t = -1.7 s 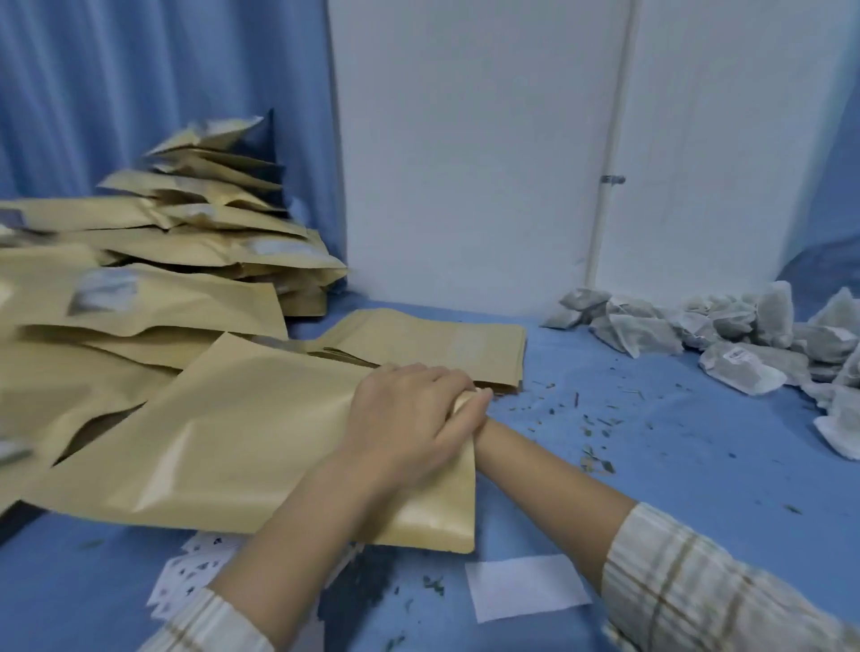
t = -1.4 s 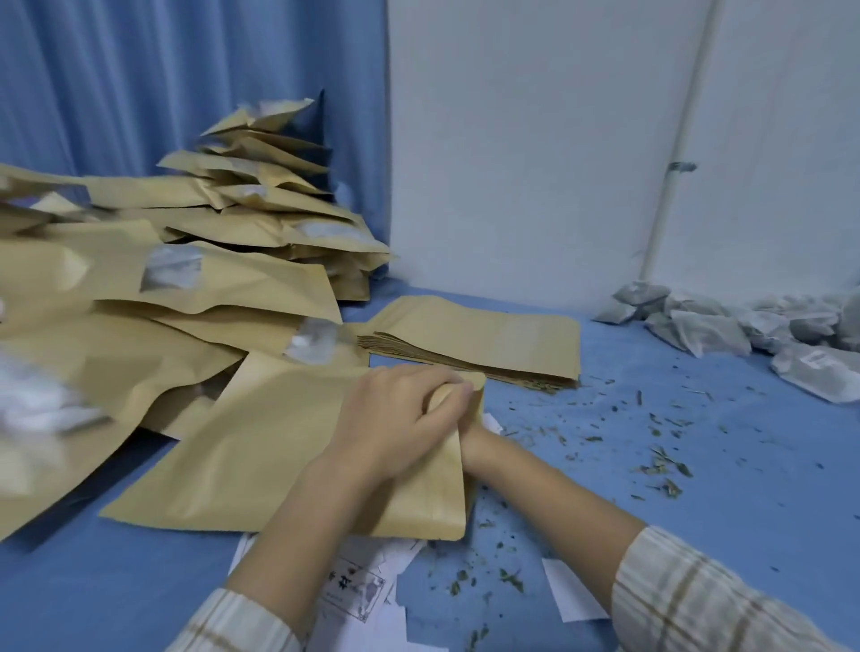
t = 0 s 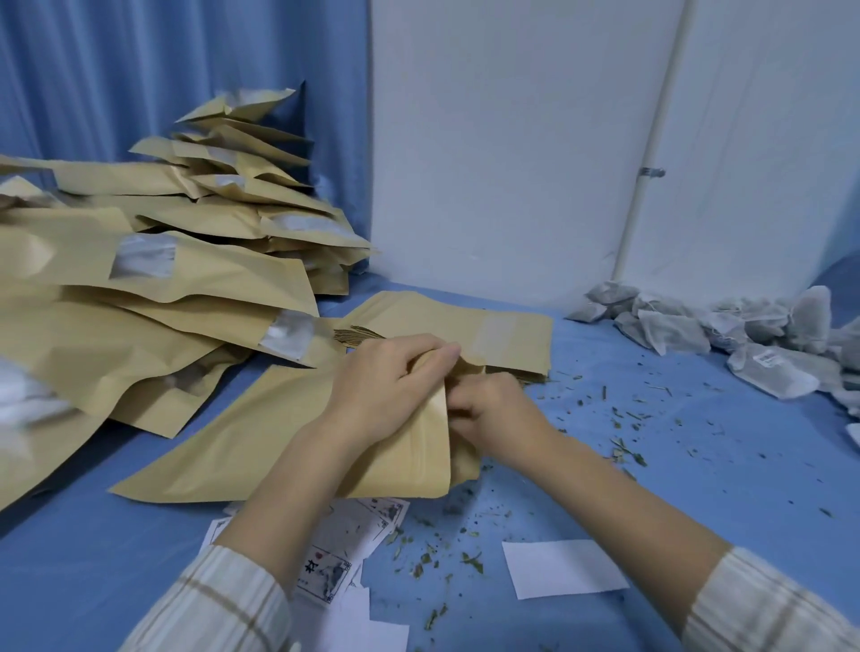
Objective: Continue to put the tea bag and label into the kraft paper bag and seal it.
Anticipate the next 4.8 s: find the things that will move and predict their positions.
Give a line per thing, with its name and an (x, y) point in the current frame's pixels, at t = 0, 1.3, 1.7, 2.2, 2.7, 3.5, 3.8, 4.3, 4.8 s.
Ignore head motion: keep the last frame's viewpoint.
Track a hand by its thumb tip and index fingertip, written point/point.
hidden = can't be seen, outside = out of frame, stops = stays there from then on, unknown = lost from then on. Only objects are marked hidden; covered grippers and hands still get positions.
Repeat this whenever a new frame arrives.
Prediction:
kraft paper bag with window: (302, 433) (493, 277) (524, 276) (536, 319) (539, 355) (542, 338) (547, 338) (546, 348) (556, 360)
left hand: (458, 343)/(456, 366) (463, 122)/(478, 159) (441, 93)/(458, 131) (444, 127)/(443, 156) (501, 201)/(491, 200) (520, 172)/(498, 171) (504, 143)/(470, 192) (455, 142)/(459, 186) (472, 164)/(480, 211)
right hand: (449, 421)/(441, 423) (504, 138)/(505, 178) (578, 118)/(586, 132) (616, 151)/(628, 145) (596, 206)/(577, 181) (528, 185)/(534, 185) (523, 177)/(571, 177) (490, 190)/(513, 199) (490, 199)/(514, 201)

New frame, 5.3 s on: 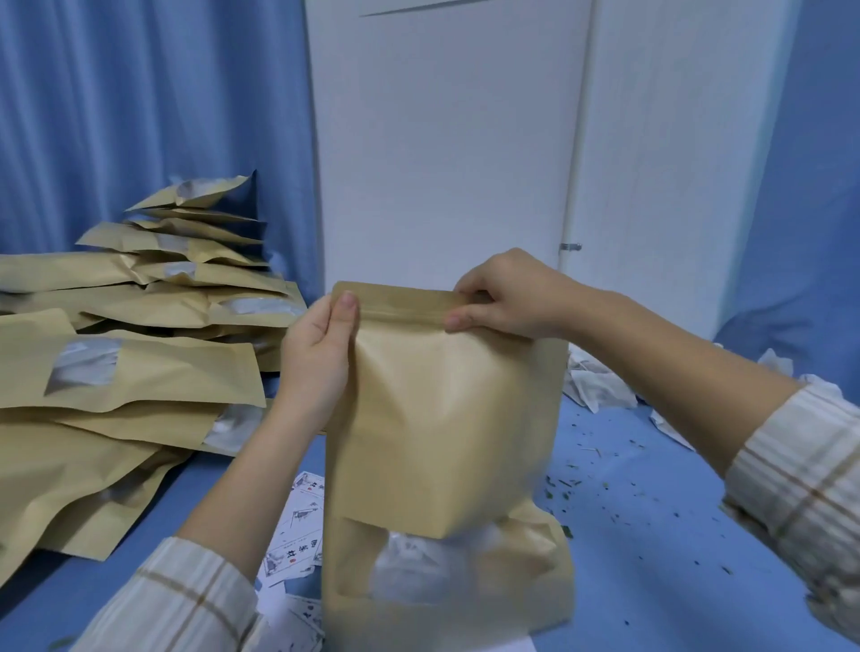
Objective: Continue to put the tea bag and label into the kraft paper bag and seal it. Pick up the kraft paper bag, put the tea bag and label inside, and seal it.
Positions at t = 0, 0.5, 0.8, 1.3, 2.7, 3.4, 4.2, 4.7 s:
kraft paper bag with window: (443, 464) (423, 452) (416, 450) (433, 459) (371, 410) (207, 305) (48, 328) (48, 328)
left hand: (346, 293)/(347, 335) (319, 295)/(325, 332) (310, 293)/(335, 330) (381, 313)/(373, 303) (315, 448)/(323, 432) (37, 407)/(140, 390) (280, 393)/(294, 382) (352, 433)/(361, 434)
right hand: (439, 324)/(482, 322) (473, 324)/(508, 318) (494, 329)/(514, 325) (382, 327)/(433, 325) (440, 398)/(437, 397) (240, 326)/(258, 319) (256, 358)/(260, 348) (371, 430)/(369, 421)

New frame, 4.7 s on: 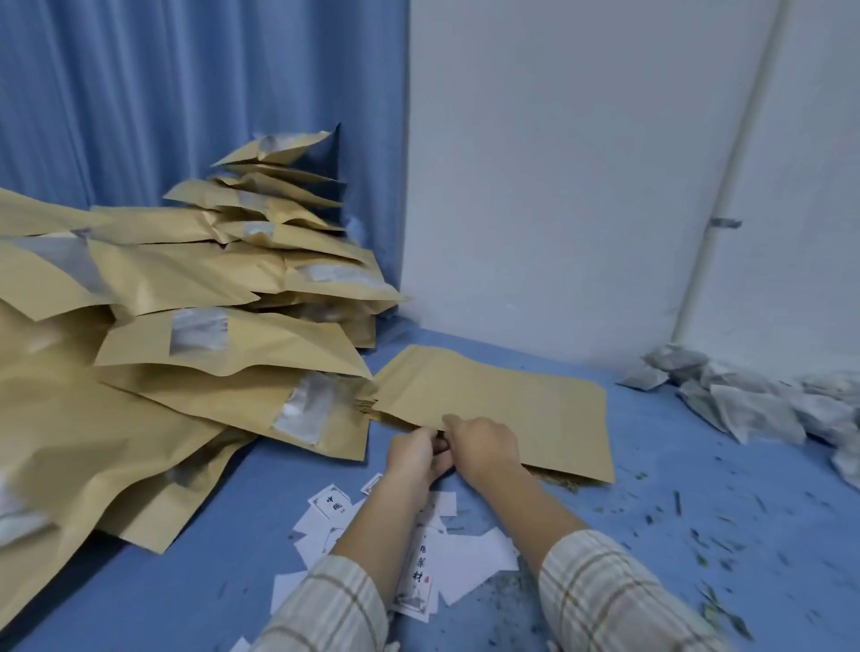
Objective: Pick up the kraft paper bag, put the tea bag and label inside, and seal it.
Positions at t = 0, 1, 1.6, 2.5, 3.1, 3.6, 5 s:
kraft paper bag with window: (494, 403) (611, 402) (514, 563) (495, 581) (501, 584) (523, 583) (689, 542)
left hand: (437, 436)/(449, 439) (430, 478)/(484, 372) outside/(513, 615) (617, 550)/(609, 536) (567, 536)/(571, 558) (576, 534)/(561, 540) outside
right hand: (457, 433)/(455, 421) (663, 342)/(588, 358) (616, 538)/(613, 541) (606, 528)/(577, 534) (612, 529)/(601, 542) (637, 547)/(635, 523) (774, 571)/(743, 495)

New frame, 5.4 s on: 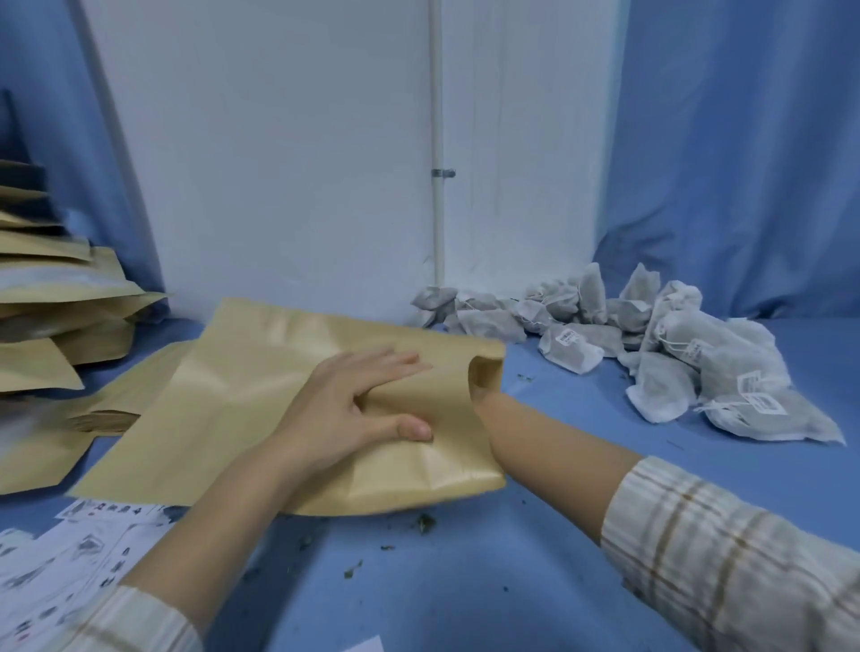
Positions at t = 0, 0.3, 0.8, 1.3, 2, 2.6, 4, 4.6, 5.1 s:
kraft paper bag with window: (302, 410) (380, 408) (460, 406) (473, 406) (516, 408) (517, 408) (534, 406) (534, 394) (518, 397)
white mesh tea bag: (662, 387) (662, 387) (667, 367) (671, 346) hidden hidden hidden hidden hidden
white mesh tea bag: (773, 414) (773, 414) (773, 414) (773, 414) (773, 414) (743, 339) hidden hidden hidden
white mesh tea bag: (739, 366) (739, 366) (739, 366) (739, 366) (739, 366) (739, 366) (739, 366) (739, 366) (720, 360)
left hand: (437, 436)/(446, 361) (480, 434)/(492, 376) (566, 415)/(559, 354) (581, 401)/(558, 345) (621, 424)/(611, 358) (623, 428)/(612, 359) (645, 418)/(628, 362) (638, 388)/(620, 344) (630, 387)/(597, 343)

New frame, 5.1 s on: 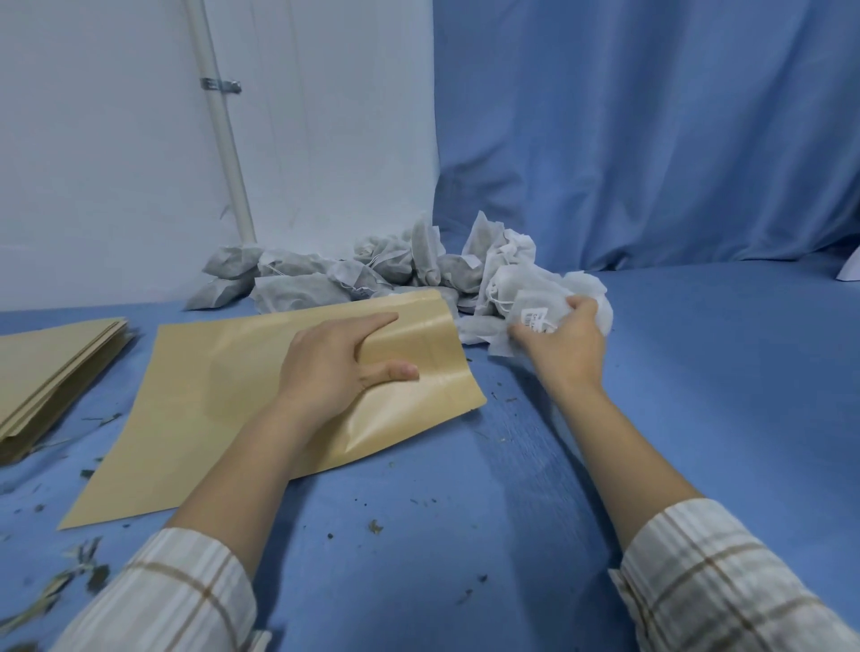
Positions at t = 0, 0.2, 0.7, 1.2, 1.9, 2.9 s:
kraft paper bag with window: (275, 397) (276, 395) (311, 394) (263, 400) (331, 396) (260, 406)
white mesh tea bag: (532, 323) (483, 329) hidden hidden hidden hidden
white mesh tea bag: (524, 284) (524, 284) (524, 284) (543, 301) (521, 318) (507, 301)
left hand: (422, 368)/(401, 310) (423, 367)/(405, 309) (449, 382)/(437, 319) (417, 367)/(391, 310) (460, 385)/(457, 329) (414, 355)/(384, 302)
right hand: (516, 316)/(561, 298) (476, 329)/(479, 315) (467, 331)/(452, 326) (490, 348)/(511, 324) (435, 356)/(423, 356) (529, 297)/(544, 300)

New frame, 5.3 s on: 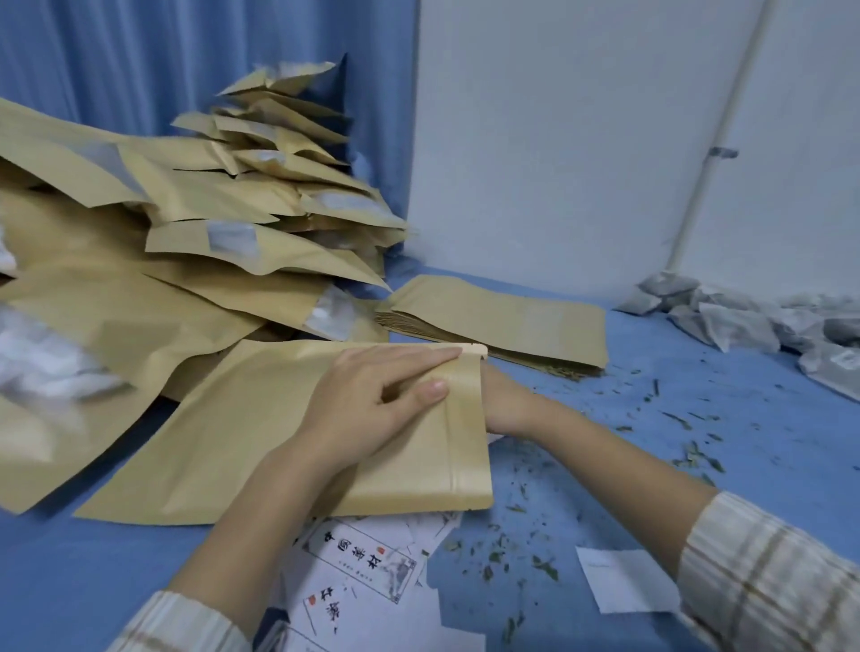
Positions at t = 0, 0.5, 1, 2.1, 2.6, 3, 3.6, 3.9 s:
kraft paper bag with window: (302, 430) (406, 475) (407, 478) (613, 258) (629, 294) (689, 294) (738, 331) (709, 326)
white paper label: (628, 579) (669, 596) (670, 545) hidden hidden hidden hidden hidden
left hand: (448, 378)/(462, 349) (549, 443)/(568, 407) (585, 452)/(570, 412) (582, 305)/(620, 189) (569, 167)/(578, 168) (642, 97)/(615, 144) (679, 126)/(649, 180) (679, 112)/(653, 149)
right hand: (443, 406)/(442, 410) (629, 589)/(600, 527) (629, 532)/(644, 534) (571, 244)/(573, 268) (794, 102)/(778, 125) (835, 119)/(851, 142) (768, 126)/(723, 98) (695, 128)/(704, 143)

